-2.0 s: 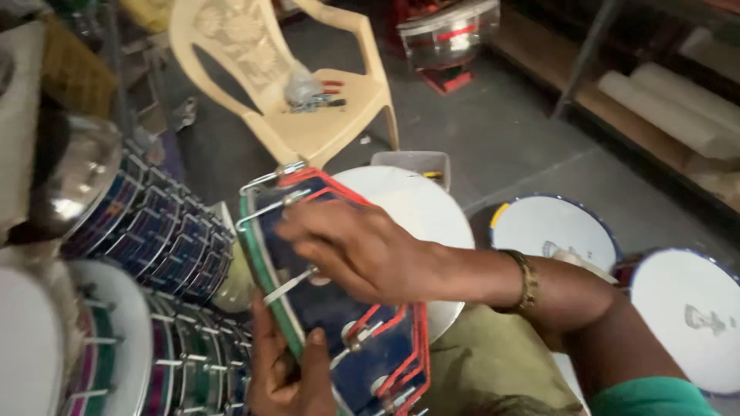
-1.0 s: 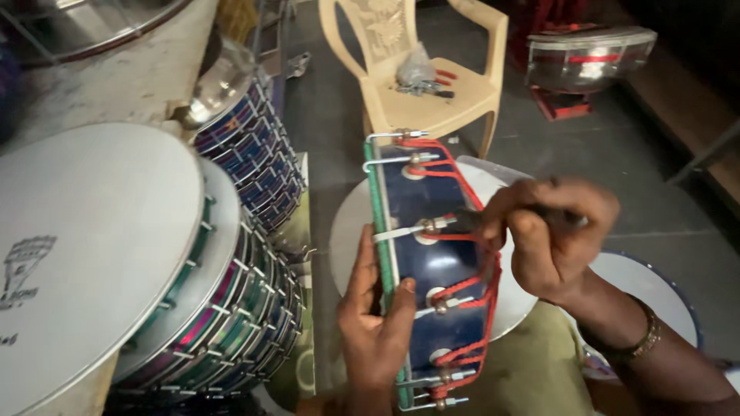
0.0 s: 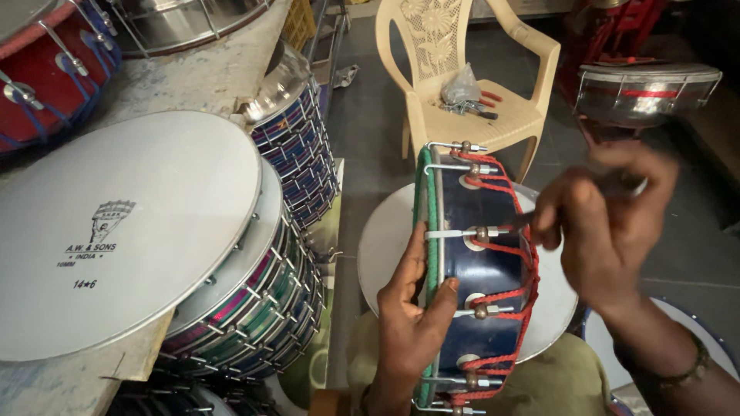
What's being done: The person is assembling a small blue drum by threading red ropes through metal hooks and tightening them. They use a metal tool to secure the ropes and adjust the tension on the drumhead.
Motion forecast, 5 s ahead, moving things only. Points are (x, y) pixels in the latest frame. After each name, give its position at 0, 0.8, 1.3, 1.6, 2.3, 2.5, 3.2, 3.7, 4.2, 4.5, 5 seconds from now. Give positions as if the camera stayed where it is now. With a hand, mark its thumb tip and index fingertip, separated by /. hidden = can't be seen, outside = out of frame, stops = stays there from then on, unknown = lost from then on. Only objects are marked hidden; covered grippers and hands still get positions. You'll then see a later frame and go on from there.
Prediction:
small blue drum with red ropes: (476, 273) (472, 265) (471, 261) (471, 259) (463, 247) (466, 252) (461, 252) (459, 249) (453, 250) (462, 248) (460, 249)
metal wrench: (572, 202) (560, 241) (532, 208) (524, 168) (525, 264) (536, 272) (535, 254) (549, 287) (514, 237) (534, 227) (522, 297)
left hand: (453, 283)/(421, 222) (451, 284)/(417, 222) (449, 275)/(423, 218) (446, 253)/(415, 202) (436, 250)/(405, 203) (445, 293)/(419, 243) (434, 288)/(402, 240) (434, 291)/(408, 244) (440, 302)/(413, 246) (443, 297)/(414, 242) (442, 304)/(413, 246)
right hand: (576, 182)/(595, 155) (560, 245)/(592, 220) (525, 199)/(541, 178) (519, 150)/(531, 120) (489, 262)/(476, 245) (496, 269)/(484, 248) (502, 263)/(504, 231) (545, 295)/(579, 277) (501, 230)/(508, 214) (532, 215)/(544, 196) (512, 300)/(522, 296)

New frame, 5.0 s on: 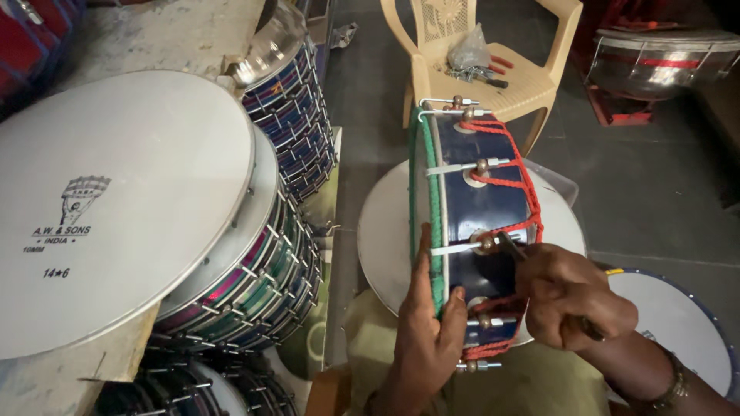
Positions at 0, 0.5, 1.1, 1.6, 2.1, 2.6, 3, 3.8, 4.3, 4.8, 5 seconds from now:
small blue drum with red ropes: (476, 231) (472, 231) (473, 238) (475, 254) (468, 258) (466, 252) (471, 251) (472, 249) (480, 245) (477, 238) (474, 237)
metal wrench: (548, 287) (555, 220) (643, 281) (580, 294) (582, 283) (609, 279) (581, 277) (542, 218) (572, 278) (552, 294) (567, 273)
left hand: (455, 291)/(425, 227) (464, 296)/(422, 236) (457, 297)/(427, 242) (459, 292)/(421, 231) (457, 332)/(416, 261) (454, 315)/(414, 246) (457, 318)/(416, 249) (463, 312)/(422, 242) (467, 302)/(429, 232) (465, 295)/(427, 226) (466, 296)/(427, 228)
right hand: (536, 290)/(548, 286) (534, 214)/(544, 190) (666, 281)/(680, 242) (582, 296)/(622, 271) (570, 269)/(601, 247) (601, 264)/(624, 227) (580, 281)/(607, 254) (520, 207)/(526, 182) (578, 271)/(613, 256) (569, 295)/(549, 271) (557, 267)/(562, 244)

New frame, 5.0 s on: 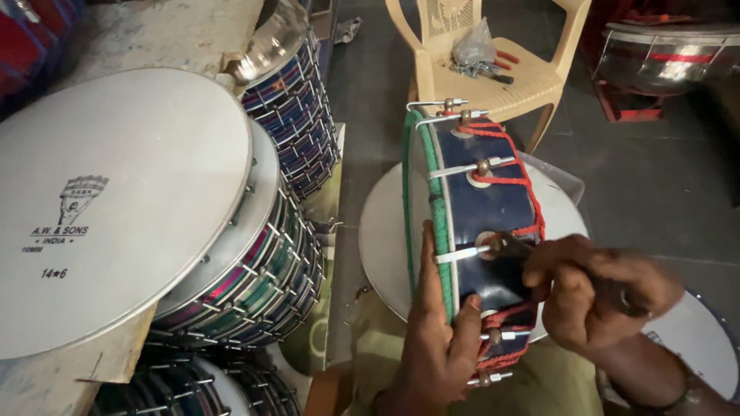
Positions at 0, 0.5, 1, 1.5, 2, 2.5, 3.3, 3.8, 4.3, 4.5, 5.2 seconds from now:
small blue drum with red ropes: (476, 237) (479, 242) (484, 247) (482, 245) (482, 241) (479, 233) (469, 210) (459, 213) (466, 205) (465, 200) (470, 208)
metal wrench: (572, 275) (611, 203) (588, 251) (649, 227) (576, 245) (552, 117) (542, 289) (530, 200) (543, 266) (542, 254) (550, 258)
left hand: (467, 297)/(429, 227) (472, 296)/(432, 223) (480, 306)/(439, 232) (476, 300)/(438, 224) (479, 294)/(439, 218) (464, 297)/(422, 232) (453, 277)/(417, 219) (455, 273)/(417, 213) (458, 262)/(421, 206) (458, 262)/(422, 206) (462, 266)/(425, 210)
right hand: (562, 268)/(568, 244) (593, 177)/(615, 130) (588, 237)/(618, 208) (630, 204)/(663, 163) (567, 225)/(587, 208) (538, 90)/(554, 51) (546, 274)/(574, 267) (514, 190)/(528, 172) (541, 263)/(567, 254) (537, 238)/(556, 230) (556, 255)/(586, 247)

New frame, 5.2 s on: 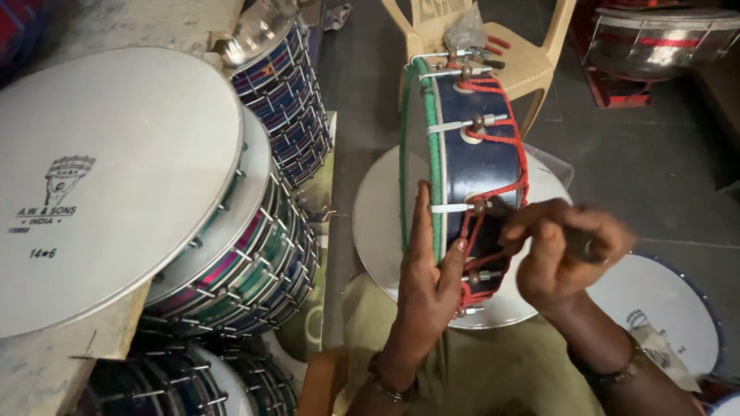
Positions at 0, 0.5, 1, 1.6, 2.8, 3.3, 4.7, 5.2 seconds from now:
small blue drum with red ropes: (466, 183) (463, 175) (468, 184) (460, 208) (443, 199) (440, 212) (448, 197) (450, 195)
metal wrench: (546, 229) (544, 180) (549, 159) (580, 257) (532, 290) (516, 183) (532, 245) (535, 158)
left hand: (459, 241)/(421, 186) (461, 239)/(424, 184) (455, 284)/(419, 226) (430, 262)/(398, 217) (423, 281)/(394, 227) (425, 280)/(395, 225) (436, 262)/(399, 209) (443, 255)/(409, 202)
right hand: (552, 225)/(581, 216) (528, 168)/(541, 159) (533, 143)/(541, 115) (587, 243)/(599, 219) (535, 312)/(549, 306) (510, 179)/(525, 158) (533, 241)/(559, 230) (519, 142)/(530, 119)

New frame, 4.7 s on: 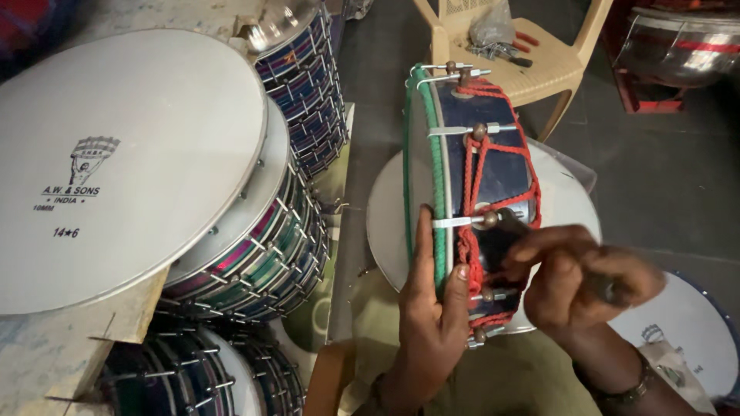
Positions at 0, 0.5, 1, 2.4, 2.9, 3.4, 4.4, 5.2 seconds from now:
small blue drum with red ropes: (474, 202) (476, 200) (479, 199) (495, 205) (484, 230) (462, 213) (456, 219) (446, 218)
metal wrench: (561, 257) (569, 167) (587, 237) (671, 188) (702, 260) (583, 235) (580, 201) (546, 143)
left hand: (458, 267)/(422, 211) (466, 260)/(433, 204) (465, 260)/(432, 205) (471, 257)/(448, 204) (443, 249)/(426, 187) (430, 257)/(392, 199) (435, 266)/(396, 205) (429, 253)/(388, 193)
right hand: (562, 252)/(591, 244) (553, 149)/(566, 127) (590, 232)/(628, 223) (684, 162)/(679, 158) outside (589, 233)/(625, 223) (592, 187)/(628, 165) (554, 128)/(578, 101)

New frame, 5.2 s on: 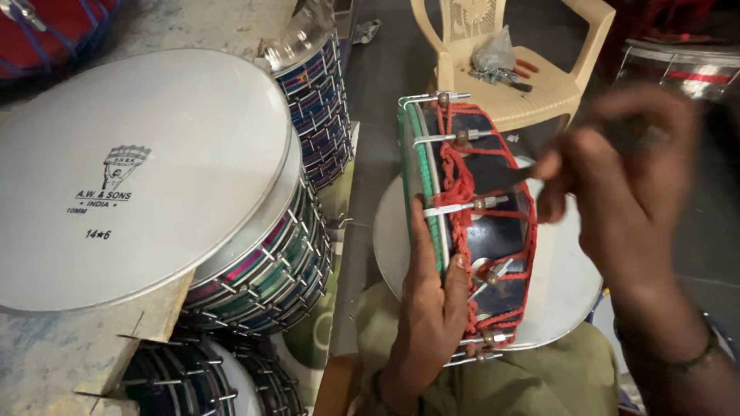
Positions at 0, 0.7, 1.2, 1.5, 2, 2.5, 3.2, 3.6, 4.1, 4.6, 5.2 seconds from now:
small blue drum with red ropes: (469, 225) (473, 219) (484, 225) (480, 231) (475, 236) (473, 228) (491, 219) (508, 214) (536, 208) (525, 193) (544, 192)
metal wrench: (567, 157) (551, 199) (633, 203) (550, 268) (557, 274) (543, 263) (558, 255) (547, 256) (562, 230) (581, 185) (596, 192)
left hand: (453, 257)/(414, 201) (456, 249)/(419, 193) (460, 241)/(419, 187) (457, 247)/(415, 193) (478, 318)/(430, 248) (457, 281)/(445, 256) (466, 260)/(453, 231) (463, 251)/(459, 227) (485, 208)/(489, 189) (512, 169)/(508, 155) (533, 190)/(529, 141)
right hand: (574, 144)/(596, 121) (543, 194)/(554, 180) (603, 177)/(606, 156) (515, 267)/(503, 235) (526, 275)/(511, 246) (517, 257)/(508, 232) (535, 251)/(531, 235) (536, 261)/(526, 239) (553, 240)/(549, 225) (574, 195)/(567, 175) (577, 198)/(587, 190)

